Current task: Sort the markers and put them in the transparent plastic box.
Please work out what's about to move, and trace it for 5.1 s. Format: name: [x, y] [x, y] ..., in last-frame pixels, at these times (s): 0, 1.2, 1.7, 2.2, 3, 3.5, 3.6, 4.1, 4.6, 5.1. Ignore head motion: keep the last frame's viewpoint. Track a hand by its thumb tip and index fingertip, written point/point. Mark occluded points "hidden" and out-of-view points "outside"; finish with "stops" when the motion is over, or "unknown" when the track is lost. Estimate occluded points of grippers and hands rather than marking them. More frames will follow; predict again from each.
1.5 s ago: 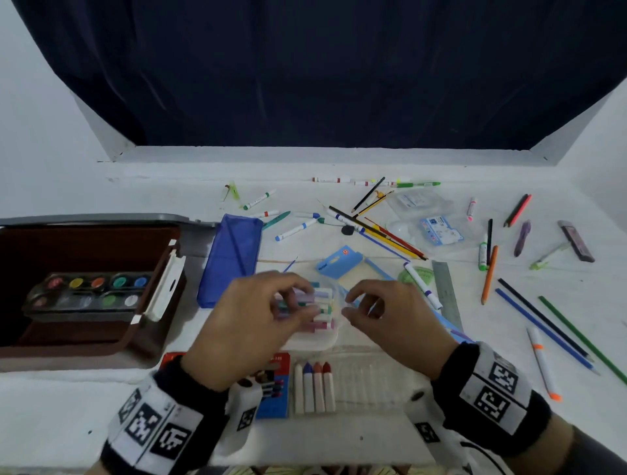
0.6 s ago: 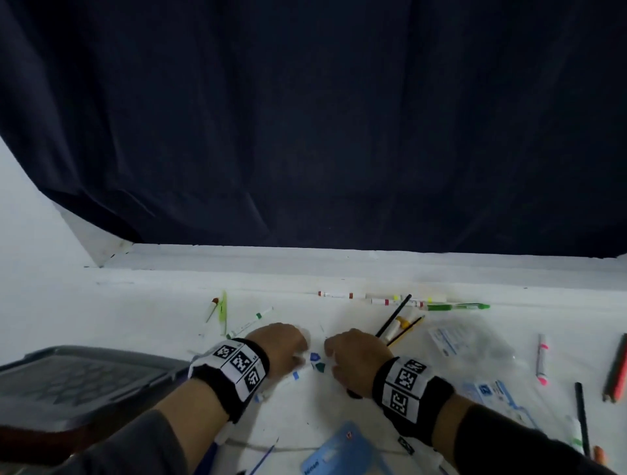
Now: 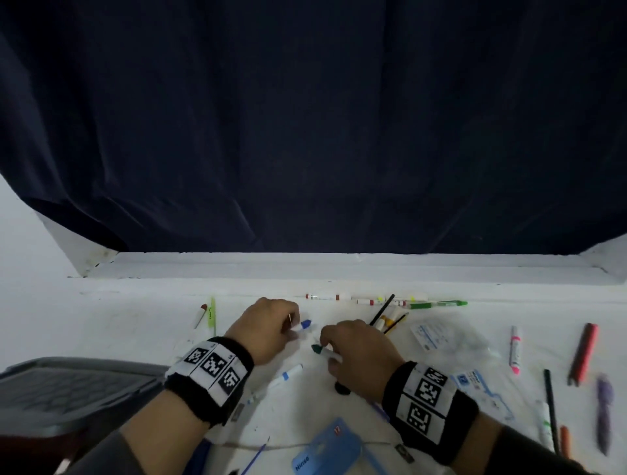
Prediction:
blue crayon in white wrapper: [299, 326] outside outside outside outside stops
green crayon in white wrapper: [327, 353] outside outside outside outside stops
amber crayon in white wrapper: [383, 323] [383, 323] [383, 323] [383, 323] [383, 323] [383, 323] [383, 323] [386, 319] [388, 316] [436, 308]
left hand: [296, 332]/[295, 327] outside outside outside outside [414, 372]/[401, 359] [404, 348]/[393, 338] [390, 316]/[378, 319] [382, 321]/[373, 319] [365, 315]/[370, 287]
right hand: [331, 353]/[322, 342] outside outside outside outside [449, 362]/[445, 357] [440, 339]/[435, 334] [404, 314]/[394, 317] [412, 309]/[394, 301] [432, 309]/[436, 308]

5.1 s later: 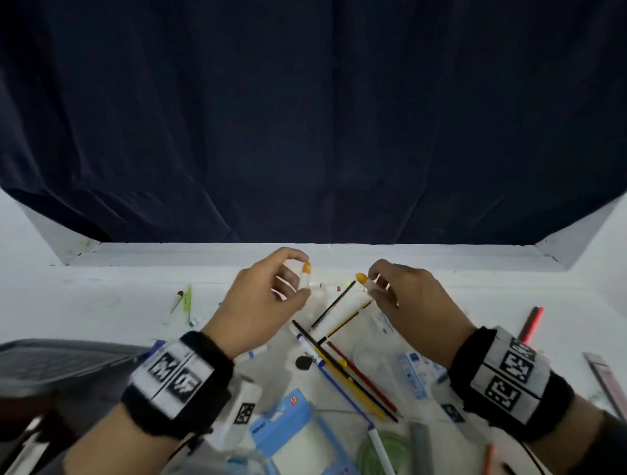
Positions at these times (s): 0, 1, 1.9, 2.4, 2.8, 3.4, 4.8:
orange crayon in white wrapper: [305, 277] outside outside outside outside outside hidden
amber crayon in white wrapper: [371, 285] outside outside outside outside outside hidden
left hand: [308, 291]/[311, 266] outside outside outside outside outside [192, 306]/[186, 292]
right hand: [370, 287]/[372, 285] outside outside outside outside outside [333, 342]/[335, 347]

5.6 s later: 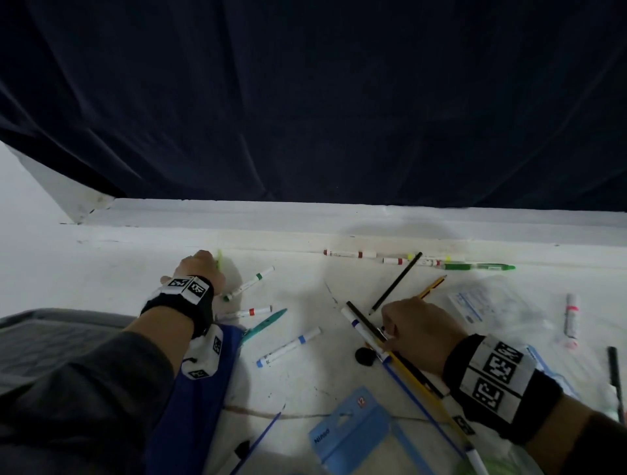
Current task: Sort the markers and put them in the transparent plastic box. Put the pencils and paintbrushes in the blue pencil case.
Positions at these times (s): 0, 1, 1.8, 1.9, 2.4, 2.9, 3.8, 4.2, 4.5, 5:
brown crayon in white wrapper: hidden [232, 229] outside outside outside outside outside outside outside outside
yellow crayon in white wrapper: hidden [422, 314] outside outside outside outside outside outside outside outside
blue mesh pencil case: [196, 411] [196, 411] [196, 411] [196, 411] [196, 411] [196, 411] [196, 411] [196, 411] [196, 411] [204, 388]
left hand: [211, 275]/[205, 273] [230, 234]/[228, 224] outside outside outside outside outside outside outside [223, 409]/[211, 397]
right hand: [383, 337]/[396, 332] [420, 309]/[415, 318] outside outside outside outside outside outside outside outside

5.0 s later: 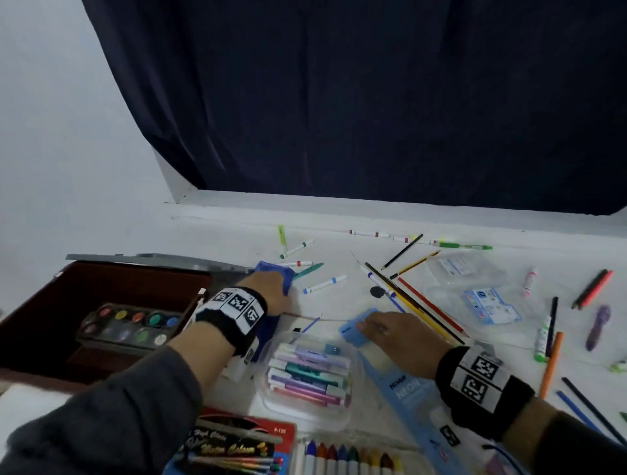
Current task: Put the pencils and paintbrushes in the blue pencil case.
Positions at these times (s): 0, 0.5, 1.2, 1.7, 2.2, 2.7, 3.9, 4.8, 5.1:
blue mesh pencil case: [270, 299] [268, 311] [282, 286] [341, 293] [363, 395] [409, 418] [426, 366] [398, 327] [379, 312]
metal ruler: [506, 395] [506, 395] [506, 395] [506, 395] [506, 395] [506, 395] [506, 395] [469, 380] [483, 307]
left hand: [289, 297]/[278, 297] [279, 311]/[273, 295] [279, 264]/[276, 258] [324, 270]/[339, 271] [335, 369]/[343, 384] [355, 406]/[385, 425] [402, 380]/[419, 336] [372, 337]/[382, 306] [353, 335]/[365, 301]
right hand: [358, 324]/[368, 342] [354, 312]/[368, 327] [362, 292]/[361, 291] [393, 257]/[395, 242] [429, 362]/[429, 375] [494, 376]/[475, 381] [537, 370]/[514, 351] [504, 368]/[475, 367] [518, 315]/[507, 316]

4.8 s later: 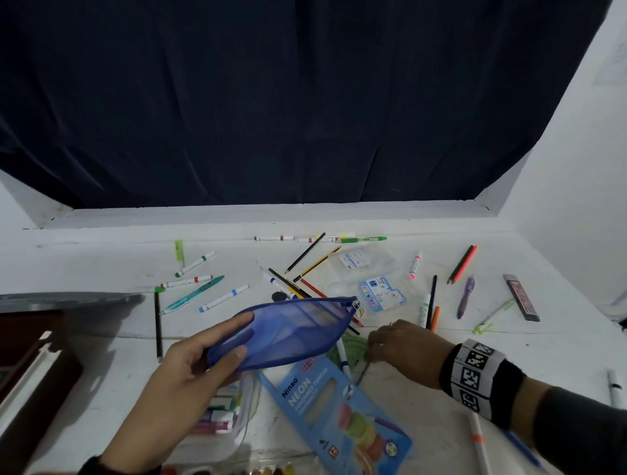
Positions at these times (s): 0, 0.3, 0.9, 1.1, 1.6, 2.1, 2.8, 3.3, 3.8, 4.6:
blue mesh pencil case: [282, 333] [262, 323] [297, 360] [284, 359] [231, 343] [240, 344] [238, 344] [144, 317] [150, 319] [137, 347]
metal ruler: [361, 370] [361, 302] [290, 384] [278, 385] [231, 353] [239, 354] [223, 362] [132, 316] [132, 314] [112, 349]
green protractor: [350, 351] [350, 351] [348, 353] [348, 353] [347, 355] [345, 353] [262, 337] [160, 318] [162, 319] [141, 352]
small black eraser: [279, 296] [279, 296] [279, 296] [279, 296] hidden hidden hidden [275, 296] [268, 285] [181, 312]
left hand: [242, 352]/[252, 317] [221, 354]/[232, 315] [264, 387]/[269, 336] [248, 393]/[252, 341] [185, 400]/[194, 334] [202, 407]/[210, 334] [209, 391]/[220, 335] [83, 383]/[114, 317] [95, 365]/[122, 319] [92, 374]/[98, 345]
right hand: [389, 352]/[367, 356] [391, 301]/[384, 303] [327, 359]/[311, 356] [323, 339]/[313, 338] [344, 360]/[335, 347] [341, 360]/[342, 328] [263, 327]/[238, 322] [270, 290]/[265, 284] [266, 287]/[259, 281] [190, 269]/[175, 274]

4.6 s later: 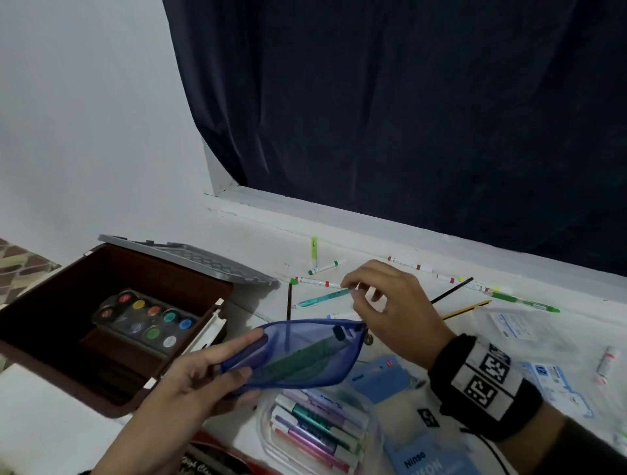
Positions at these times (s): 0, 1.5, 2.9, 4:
blue mesh pencil case: [298, 355] [390, 385] outside outside
metal ruler: [299, 364] [396, 400] hidden hidden
green protractor: [299, 360] [405, 397] outside outside
small black eraser: [339, 333] hidden outside outside
teal pen: [323, 298] [457, 334] outside outside
left hand: [261, 368]/[265, 337] [378, 429]/[365, 364] [522, 458]/[557, 416] outside
right hand: [357, 290]/[343, 291] [451, 356]/[444, 332] outside outside

